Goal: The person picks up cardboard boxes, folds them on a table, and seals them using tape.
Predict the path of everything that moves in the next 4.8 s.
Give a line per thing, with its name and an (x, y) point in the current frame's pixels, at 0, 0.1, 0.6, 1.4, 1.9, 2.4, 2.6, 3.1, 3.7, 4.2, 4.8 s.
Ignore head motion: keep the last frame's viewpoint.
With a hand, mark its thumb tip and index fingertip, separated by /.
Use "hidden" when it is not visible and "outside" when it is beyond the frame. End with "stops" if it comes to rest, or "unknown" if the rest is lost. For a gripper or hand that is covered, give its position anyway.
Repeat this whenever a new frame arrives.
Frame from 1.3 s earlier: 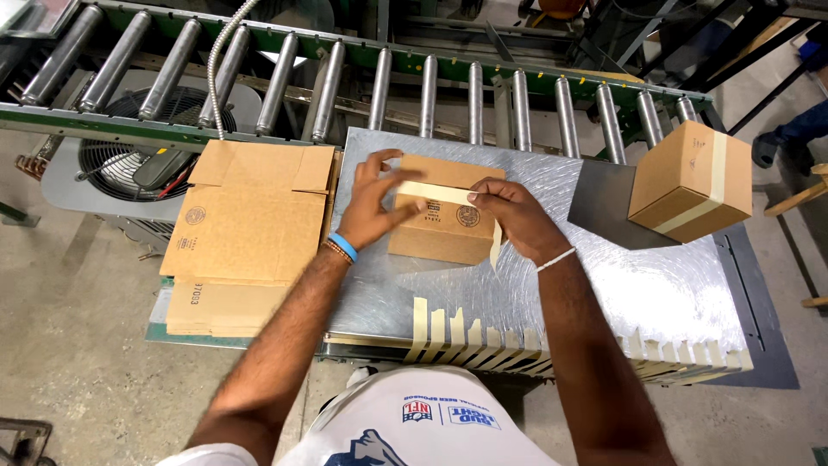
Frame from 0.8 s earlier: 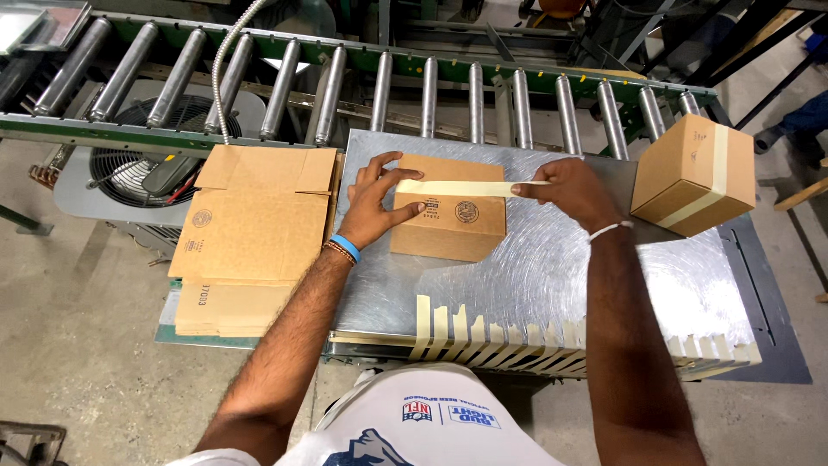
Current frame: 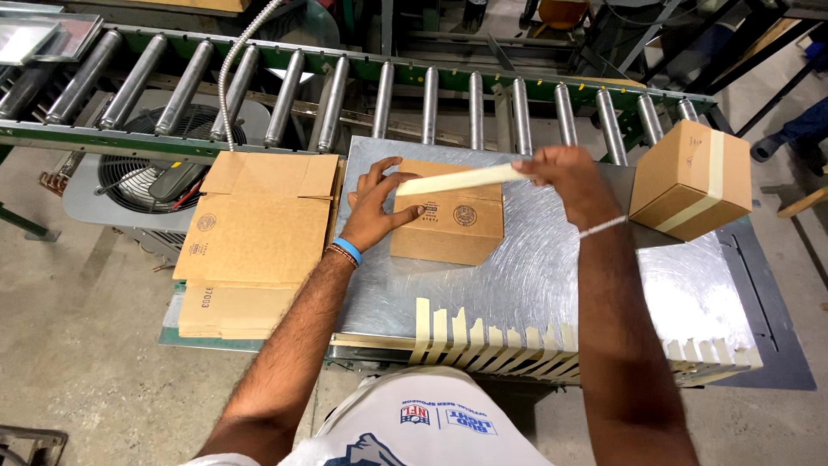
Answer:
strip of masking tape: (463, 179) (460, 168) (460, 176) (463, 195) (458, 200) (466, 202) (455, 200) (462, 201) (460, 200) (456, 201) (465, 200)
left hand: (423, 211)/(419, 181) (423, 210)/(418, 181) (422, 211)/(413, 181) (421, 212)/(413, 183) (419, 212)/(412, 183) (433, 217)/(427, 174) (511, 248)/(500, 207) (443, 222)/(412, 184) (431, 220)/(409, 184) (429, 222)/(399, 184) (421, 208)/(396, 189)
right hand: (515, 167)/(529, 180) (504, 143)/(521, 158) (501, 158)/(518, 171) (519, 191)/(532, 201) (506, 202)/(519, 213) (499, 208)/(505, 218) (498, 208)/(503, 217) (496, 204)/(500, 215) (488, 232)/(489, 237) (504, 226)/(508, 216) (467, 278)/(490, 205)

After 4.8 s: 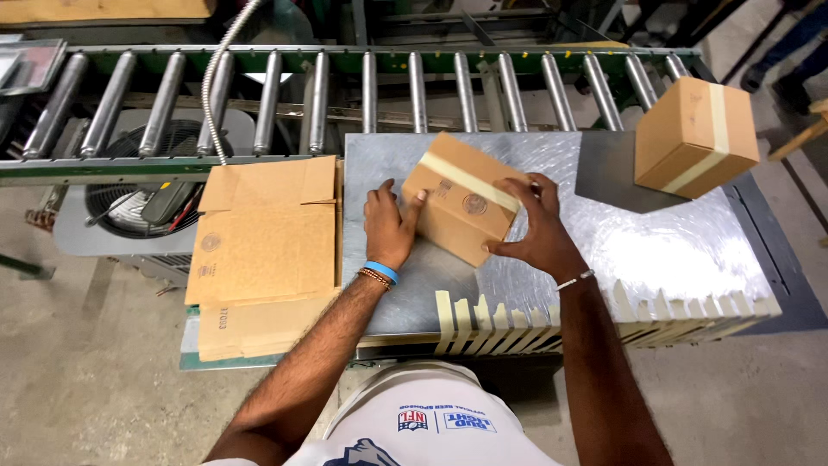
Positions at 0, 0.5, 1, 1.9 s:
small cardboard box with round stamp: (466, 198) (596, 153) (602, 155) (658, 147)
strip of masking tape: (472, 184) (611, 139) (609, 145) (670, 135)
left hand: (428, 198)/(399, 181) (536, 205)/(506, 178) (605, 159)/(552, 145) (662, 152)/(618, 151)
right hand: (483, 262)/(498, 186) (575, 185)/(634, 153) (708, 132)/(733, 138) (737, 135)/(750, 120)

